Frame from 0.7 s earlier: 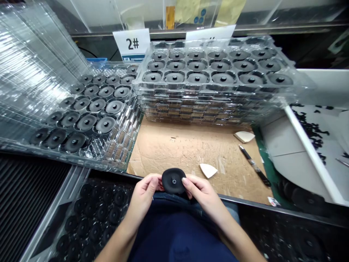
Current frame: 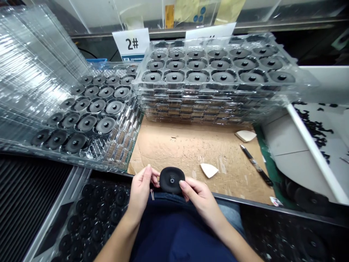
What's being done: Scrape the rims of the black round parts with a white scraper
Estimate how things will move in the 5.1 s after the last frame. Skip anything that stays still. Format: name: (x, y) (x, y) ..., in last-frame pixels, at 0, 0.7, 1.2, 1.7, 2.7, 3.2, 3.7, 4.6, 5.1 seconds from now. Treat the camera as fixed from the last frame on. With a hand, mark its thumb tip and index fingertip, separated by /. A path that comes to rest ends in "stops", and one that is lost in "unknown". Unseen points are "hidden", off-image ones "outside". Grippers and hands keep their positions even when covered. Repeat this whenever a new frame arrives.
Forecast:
black round part: (172, 180) (173, 192) (168, 177) (169, 179) (163, 185) (163, 189) (165, 188) (170, 188) (164, 182)
white triangular scraper: (209, 170) (209, 170) (207, 168) (193, 172) (196, 194) (177, 175) (190, 184) (189, 175) (209, 173)
left hand: (152, 166)/(158, 178) (163, 174)/(185, 197) (159, 176)/(169, 164) (162, 182)/(166, 162) (158, 198)/(157, 164) (159, 202)/(156, 167) (163, 201)/(161, 165) (171, 199)/(165, 166) (153, 182)/(163, 162)
right hand: (179, 181)/(186, 197) (181, 183)/(183, 201) (205, 168)/(205, 163) (200, 177)/(192, 169) (200, 195)/(193, 188) (190, 184)/(176, 176) (204, 195)/(194, 185) (205, 188)/(196, 177) (211, 173)/(206, 168)

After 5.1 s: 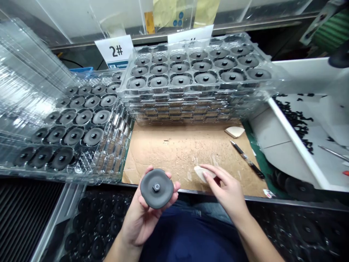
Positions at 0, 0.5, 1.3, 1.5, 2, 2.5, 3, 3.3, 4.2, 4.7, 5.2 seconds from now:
black round part: (156, 188) (180, 196) (179, 205) (171, 210) (84, 160) stops
black round part: hidden hidden hidden hidden hidden hidden hidden hidden (189, 204) (174, 190) (164, 181)
white triangular scraper: (202, 173) (206, 171) (206, 171) (206, 171) (206, 171) (206, 171) (206, 171) (206, 171) (206, 171) (206, 171) (211, 163)
left hand: (141, 193)/(152, 169) (180, 213)/(159, 180) (170, 205)/(175, 192) (159, 206)/(165, 207) (65, 165)/(70, 160) (144, 179)/(159, 178) (167, 171)/(168, 159) (166, 170)/(168, 161) (180, 209)/(183, 177) (166, 195)/(171, 174) (157, 185)/(163, 170)
right hand: (203, 173)/(199, 168) (202, 193)/(197, 178) (192, 210)/(183, 203) (186, 214)/(180, 211) (178, 207)/(170, 207) (246, 186)/(225, 179) unknown

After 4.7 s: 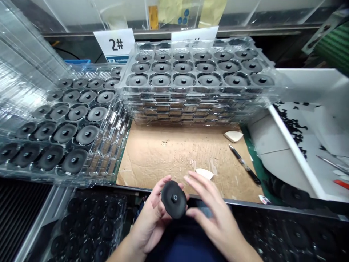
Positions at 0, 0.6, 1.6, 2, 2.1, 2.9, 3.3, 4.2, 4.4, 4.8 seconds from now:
black round part: (174, 199) (163, 189) (177, 201) (180, 206) (186, 209) (187, 220) (187, 213) (200, 227) (202, 240) (195, 232)
white triangular scraper: (204, 174) (209, 167) (180, 223) (183, 222) (195, 209) (195, 183) (195, 192) (198, 213) (203, 209) (209, 203)
left hand: (164, 204)/(169, 179) (155, 191)/(161, 174) (178, 207)/(172, 180) (171, 214)/(172, 181) (176, 221)/(174, 183) (170, 218)/(182, 189) (163, 208)/(176, 184) (179, 235)/(183, 191) (178, 238)/(189, 197) (170, 229)/(187, 195)
right hand: (189, 206)/(187, 178) (209, 166)/(205, 161) (178, 210)/(165, 206) (186, 221)/(174, 221) (200, 206)/(185, 200) (198, 178)/(192, 165) (198, 193)/(193, 183) (213, 226)/(193, 216) (209, 217)/(187, 211) (216, 201)/(207, 189)

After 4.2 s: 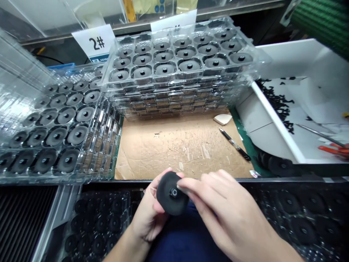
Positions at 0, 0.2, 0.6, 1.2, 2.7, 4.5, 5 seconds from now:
black round part: (172, 193) (173, 202) (170, 200) (173, 202) (158, 188) (162, 195) (147, 181)
white triangular scraper: (183, 188) (189, 186) (198, 182) hidden (159, 199) (155, 183) (177, 169)
left hand: (161, 206)/(169, 173) (161, 209)/(175, 177) (154, 203)/(173, 175) (166, 198)/(180, 184) (154, 196)/(160, 168) (153, 198)/(172, 180) (136, 192)/(148, 164)
right hand: (192, 195)/(176, 190) (187, 188)/(168, 186) (203, 179)/(195, 170) (184, 195)/(165, 193) (172, 200)/(156, 195) (168, 184)/(149, 190) (181, 168)/(173, 166)

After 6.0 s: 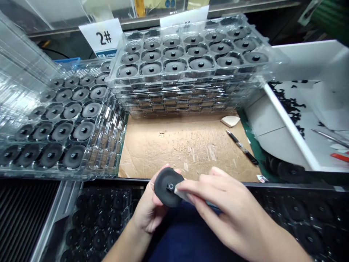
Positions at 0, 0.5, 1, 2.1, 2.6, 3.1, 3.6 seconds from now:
black round part: (170, 187) (168, 196) (173, 188) (178, 220) (175, 214) (171, 189) (163, 188)
white triangular scraper: (183, 194) (199, 185) (162, 193) hidden (196, 180) (153, 211) (185, 186)
left hand: (159, 201)/(167, 169) (157, 209)/(169, 171) (167, 200)/(172, 174) (179, 203)/(196, 208) (177, 206)/(190, 193) (172, 203)/(178, 179) (151, 203)/(161, 168)
right hand: (194, 193)/(177, 190) (201, 182)/(194, 175) (177, 213)/(160, 197) (186, 181)/(174, 184) (201, 188)/(190, 180) (176, 206)/(155, 207) (189, 184)/(181, 181)

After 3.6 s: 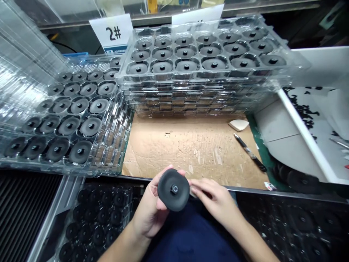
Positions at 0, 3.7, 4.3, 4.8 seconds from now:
black round part: (173, 190) (169, 188) (175, 177) (179, 191)
white triangular scraper: (193, 188) (178, 167) (164, 181) (196, 201)
left hand: (162, 205)/(170, 168) (163, 196)/(172, 166) (168, 194)/(171, 164) (169, 209)/(174, 171)
right hand: (197, 186)/(188, 182) (187, 172)/(173, 172) (186, 198)/(169, 186) (200, 197)/(184, 192)

